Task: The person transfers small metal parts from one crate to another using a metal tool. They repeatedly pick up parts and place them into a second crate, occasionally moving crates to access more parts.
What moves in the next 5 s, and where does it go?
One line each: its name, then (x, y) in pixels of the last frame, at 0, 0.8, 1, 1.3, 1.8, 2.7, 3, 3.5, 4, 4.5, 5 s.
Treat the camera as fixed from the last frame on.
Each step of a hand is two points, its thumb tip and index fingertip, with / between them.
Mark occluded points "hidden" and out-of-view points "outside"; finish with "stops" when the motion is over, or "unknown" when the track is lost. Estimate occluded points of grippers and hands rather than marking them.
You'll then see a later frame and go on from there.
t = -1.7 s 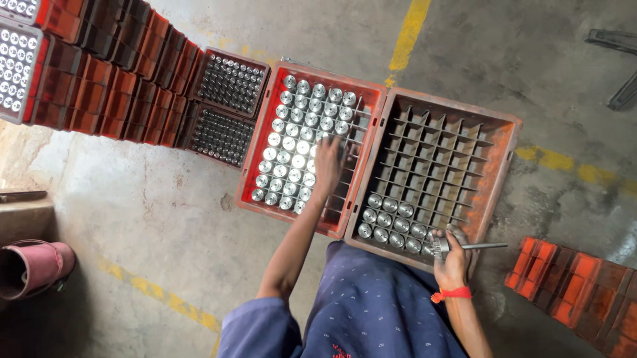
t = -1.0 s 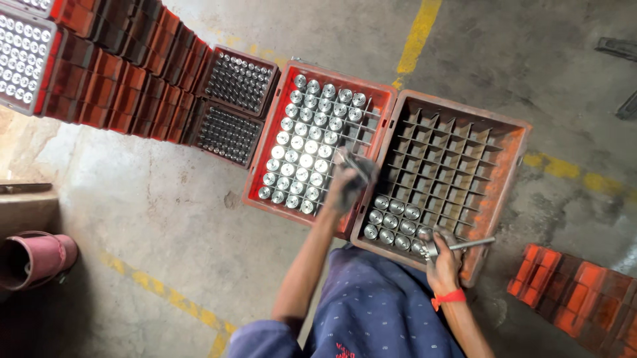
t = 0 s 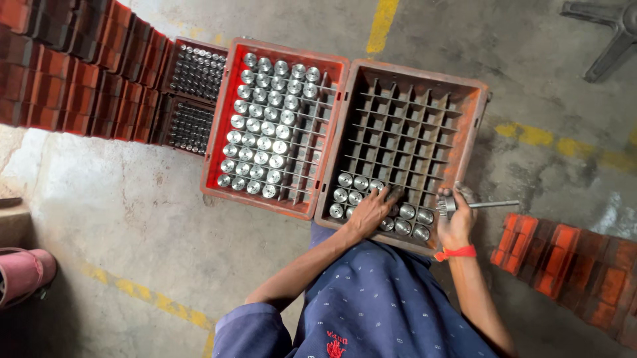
metal tool with long shaft: (470, 206) (442, 215) (439, 218) (422, 199) (415, 206) (452, 218) (444, 221) (429, 208) (416, 210) (489, 214) (457, 217)
shiny metal cylinder: (310, 91) (312, 89) (291, 96) (353, 168) (387, 222) (411, 195) stops
shiny metal cylinder: (313, 75) (313, 75) (313, 75) (313, 75) (313, 75) (313, 75) (314, 75) (342, 156) (388, 220) (428, 206) (429, 199)
left hand: (381, 210)/(398, 188) (324, 88)/(305, 74) (306, 104)/(290, 88) (366, 180)/(361, 172) (394, 238)/(390, 220) (322, 97)/(311, 79) (328, 75)/(311, 67) (359, 146)/(352, 153) (394, 233)/(390, 213) (411, 221)/(435, 204) (284, 181)/(271, 169)
right hand: (455, 188)/(457, 183) (427, 202)/(428, 197) (424, 204)/(425, 200) (404, 187)/(403, 182) (396, 196)/(396, 193) (439, 203)/(440, 197) (430, 207)/(431, 202) (411, 198)/(412, 192) (397, 197)/(397, 191) (476, 197)/(478, 192) (440, 203)/(441, 199)

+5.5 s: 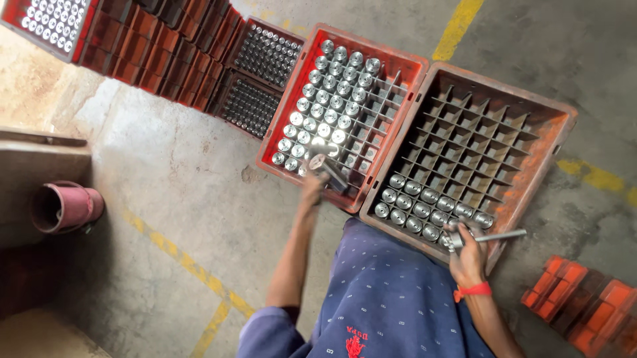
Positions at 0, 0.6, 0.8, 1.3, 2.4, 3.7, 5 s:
metal tool with long shaft: (478, 239) (462, 232) (474, 226) (482, 231) (471, 218) (488, 233) (503, 226)
shiny metal cylinder: (326, 170) (431, 237) (426, 231) (404, 167) stops
shiny metal cylinder: (318, 178) (318, 178) (318, 178) (318, 178) (415, 211) (420, 173) (420, 173)
shiny metal cylinder: (331, 150) (331, 150) (331, 150) (331, 150) (331, 150) (332, 150) (430, 195)
left hand: (332, 168)/(324, 155) (432, 253)/(430, 234) (430, 249)/(425, 225) (382, 187)/(396, 171) (422, 221)/(418, 207) (337, 159)/(327, 141) (429, 214)/(427, 188)
right hand: (460, 226)/(461, 220) (442, 216)/(443, 212) (459, 213)/(459, 208) (467, 215)/(467, 210) (452, 202)/(454, 197) (473, 218)/(475, 215) (487, 207)/(490, 203)

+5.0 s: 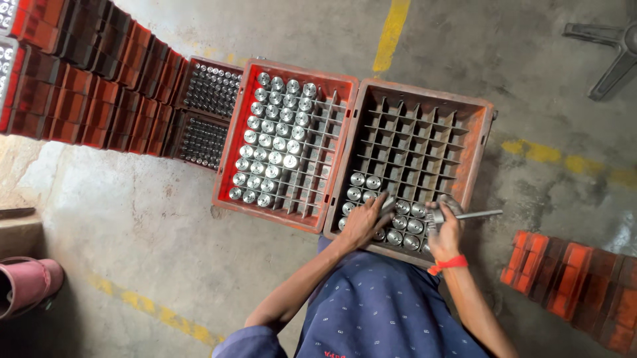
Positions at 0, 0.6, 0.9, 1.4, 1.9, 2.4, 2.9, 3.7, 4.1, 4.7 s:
metal tool with long shaft: (458, 216) (448, 229) (440, 230) (427, 213) (428, 221) (447, 220) (468, 225) (441, 235) (430, 221) (479, 226)
shiny metal cylinder: (387, 200) (388, 186) stops
shiny metal cylinder: (290, 161) (290, 159) (290, 161) (375, 216) (396, 238) (408, 233) (406, 191) stops
shiny metal cylinder: (293, 146) (293, 146) (293, 146) (293, 146) (293, 146) (293, 146) (293, 146) (297, 165) (393, 235) (421, 200)
left hand: (391, 218)/(384, 193) (304, 171)/(295, 157) (301, 164)/(285, 152) (379, 226)/(375, 204) (403, 255)/(402, 237) (417, 251)/(413, 229) (386, 202)/(396, 185) (313, 169)/(310, 165) (396, 248)/(395, 231) (404, 217)/(416, 189)
right hand: (441, 201)/(442, 197) (431, 216)/(432, 212) (424, 220)/(425, 216) (407, 202)/(407, 197) (409, 212)/(410, 210) (430, 209)/(431, 203) (456, 208)/(457, 202) (425, 225)/(426, 218) (410, 210)/(411, 206) (463, 208)/(464, 204)

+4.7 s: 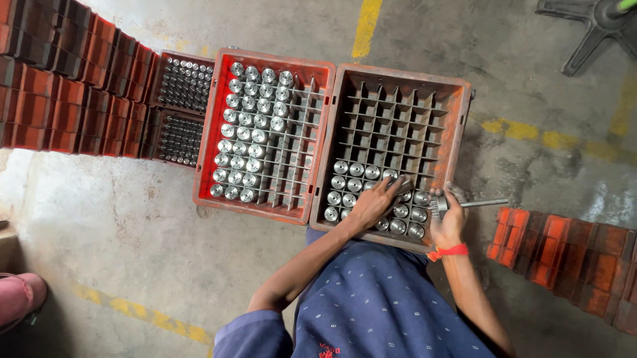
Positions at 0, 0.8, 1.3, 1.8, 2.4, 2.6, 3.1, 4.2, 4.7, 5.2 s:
metal tool with long shaft: (462, 205) (441, 217) (417, 204) (414, 212) (469, 215) (463, 226) (446, 241) (435, 211) (449, 215) (444, 224)
shiny metal cylinder: (278, 124) (277, 121) (344, 186) (385, 228) (426, 182) stops
shiny metal cylinder: (281, 109) (281, 109) (281, 109) (281, 109) (281, 109) (281, 109) (280, 112) (394, 236) (340, 151) (343, 150)
left hand: (390, 201)/(400, 173) (288, 123)/(272, 116) (357, 192)/(354, 186) (392, 244)/(388, 227) (405, 200)/(418, 184) (333, 143)/(331, 139) (292, 118)/(276, 107) (406, 246)/(392, 223) (340, 164)/(346, 146) (294, 95)/(281, 72)
right hand: (446, 189)/(447, 184) (426, 206)/(427, 200) (398, 194)/(397, 189) (395, 204)/(395, 198) (457, 197)/(459, 192) (451, 206)/(449, 201) (433, 227)/(434, 221) (418, 206)/(416, 202) (433, 197)/(436, 194) (431, 207)/(433, 201)

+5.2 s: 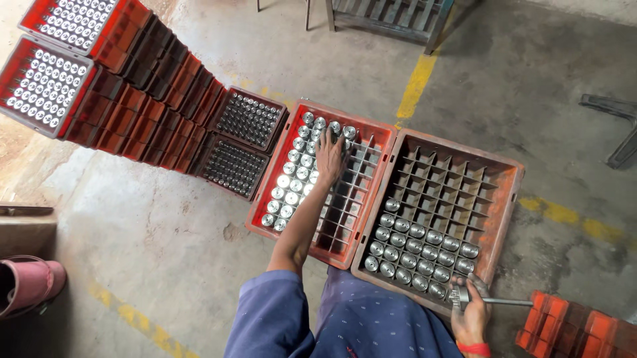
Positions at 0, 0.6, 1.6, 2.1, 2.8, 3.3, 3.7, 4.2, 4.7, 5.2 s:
metal tool with long shaft: (482, 299) (462, 283) (493, 280) (480, 298) (464, 322) (443, 269) (457, 266) (476, 281) (478, 283) (462, 284)
shiny metal cylinder: (344, 145) (380, 215) (396, 206) (395, 193) stops
shiny metal cylinder: (349, 131) (349, 131) (349, 131) (349, 131) (344, 157) (404, 278) (409, 270) (399, 176) stops
left hand: (350, 148)/(343, 127) (391, 218)/(389, 212) (392, 221)/(387, 198) (361, 172)/(355, 159) (354, 168)/(340, 148) (408, 291)/(407, 274) (419, 285)/(409, 261) (395, 195)/(403, 177) (298, 230)/(289, 216) (306, 235)/(307, 217)
right hand: (469, 279)/(471, 273) (447, 270)/(448, 264) (479, 260)/(481, 256) (467, 281)/(468, 275) (455, 301)/(456, 296) (423, 254)/(425, 249) (444, 253)/(444, 248) (462, 261)/(462, 257) (461, 268)/(461, 264) (446, 272)/(445, 266)

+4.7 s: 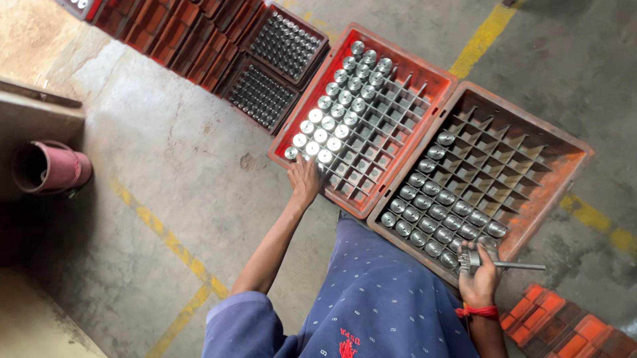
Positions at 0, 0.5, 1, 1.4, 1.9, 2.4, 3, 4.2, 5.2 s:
metal tool with long shaft: (493, 264) (476, 261) (473, 248) (496, 261) (493, 273) (486, 276) (466, 252) (530, 276) (473, 265)
shiny metal cylinder: (318, 169) (331, 169) (432, 247) (437, 240) (453, 122) stops
shiny metal cylinder: (324, 156) (324, 156) (324, 156) (324, 156) (324, 156) (325, 158) (369, 175) (452, 150) (465, 108)
left hand: (319, 171)/(313, 155) (330, 177)/(335, 158) (429, 264)/(434, 246) (434, 257)/(432, 232) (438, 140)/(452, 128) (323, 165)/(318, 145) (388, 187)/(379, 189) (448, 165)/(446, 136) (333, 157)/(323, 139)
right hand: (479, 245)/(481, 241) (462, 245)/(463, 239) (457, 230)/(459, 227) (485, 242)/(489, 238) (485, 252)/(488, 248) (475, 257)/(477, 253) (450, 238)/(452, 233) (524, 252)/(527, 249) (460, 249)/(462, 244)

